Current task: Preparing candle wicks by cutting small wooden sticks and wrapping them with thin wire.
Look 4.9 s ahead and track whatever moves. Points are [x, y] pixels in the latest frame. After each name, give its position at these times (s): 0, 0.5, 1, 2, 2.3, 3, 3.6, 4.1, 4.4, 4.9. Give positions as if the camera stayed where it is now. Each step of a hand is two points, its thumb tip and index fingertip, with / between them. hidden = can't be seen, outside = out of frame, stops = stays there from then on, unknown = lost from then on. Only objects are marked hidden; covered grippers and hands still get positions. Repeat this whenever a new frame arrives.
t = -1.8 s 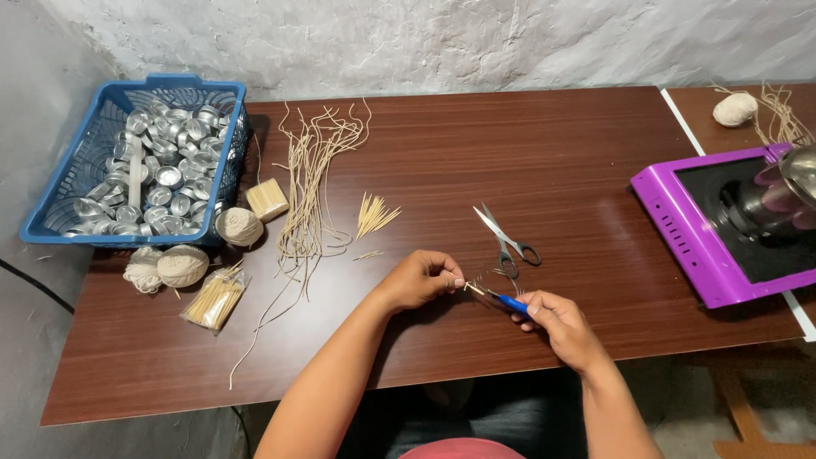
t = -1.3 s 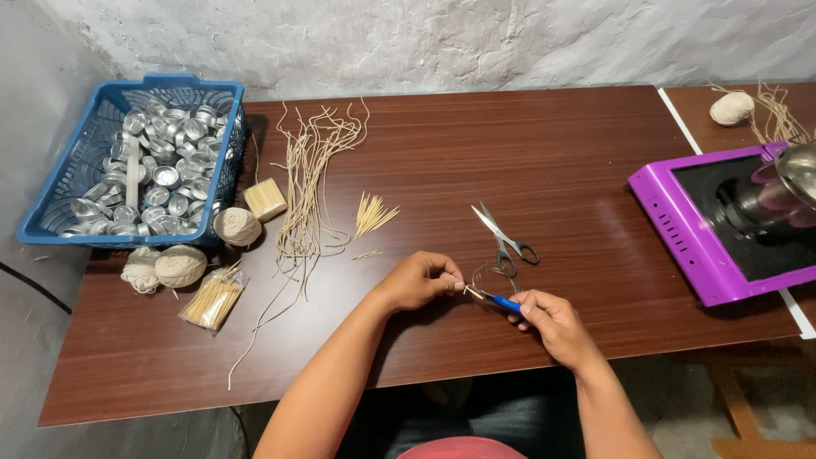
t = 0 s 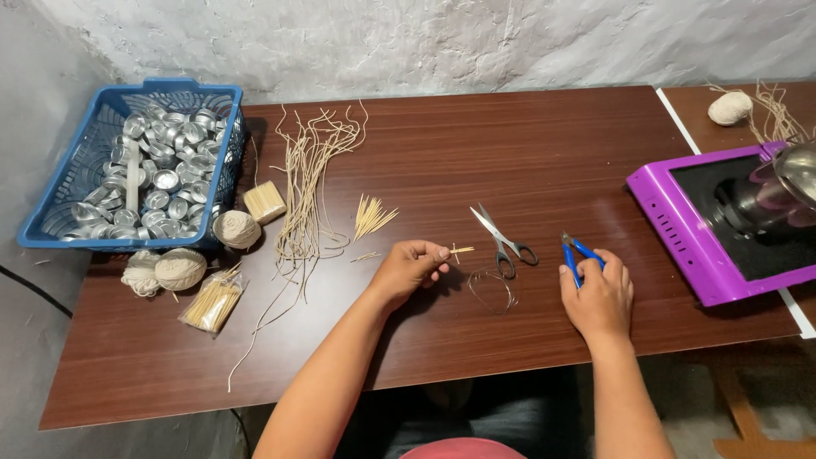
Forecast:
small wire-wrapped wooden sticks: [458, 251] [464, 251] [464, 256] [469, 250] [445, 231] [447, 233] [451, 238] [448, 241] [445, 240] [453, 250]
coil of thin wire: [492, 289] [492, 289] [492, 289] [492, 289] [492, 289] [509, 291] [624, 268] [630, 277] stops
left hand: [451, 251]/[448, 256] [456, 254]/[454, 252] [457, 258]/[458, 254] [455, 256]/[456, 255] [437, 240]/[440, 239] [440, 242]/[442, 241] [442, 246]/[444, 243] [443, 245]/[444, 245] [438, 245]/[440, 243] [448, 259]/[450, 261]
right hand: [565, 271]/[583, 277] [486, 269]/[486, 249] [477, 257]/[472, 256] [481, 252]/[478, 240] [512, 281]/[497, 250] [500, 295]/[495, 270] [600, 260]/[624, 232] [463, 231]/[461, 217] [458, 232]/[455, 232] [457, 235]/[454, 241]

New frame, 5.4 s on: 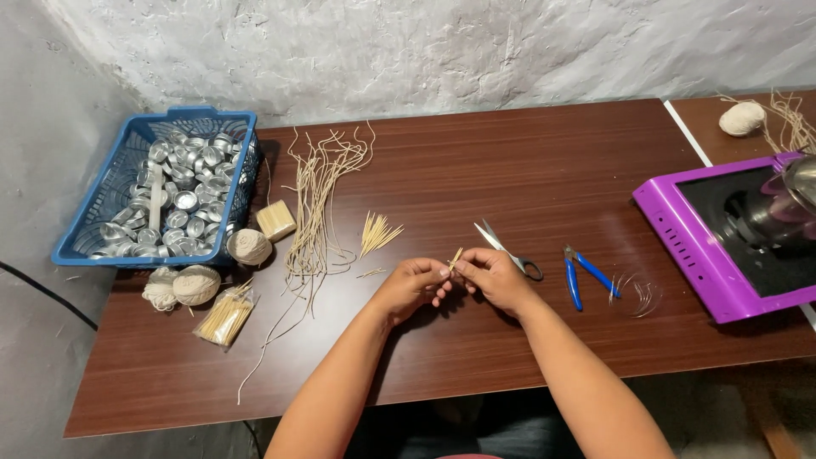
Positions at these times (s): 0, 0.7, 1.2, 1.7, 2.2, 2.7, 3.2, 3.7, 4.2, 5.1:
left hand: [450, 272]/[452, 274] [450, 267]/[451, 269] [451, 269]/[452, 271] [452, 271]/[455, 272] [455, 273]/[458, 273] [454, 275]/[457, 274] [457, 278]/[459, 275] [457, 277]/[461, 274] [455, 278]/[459, 276] [317, 176]/[321, 171]
right hand: [455, 261]/[452, 266] [453, 259]/[448, 265] [468, 249]/[459, 247] [463, 251]/[459, 254] stops

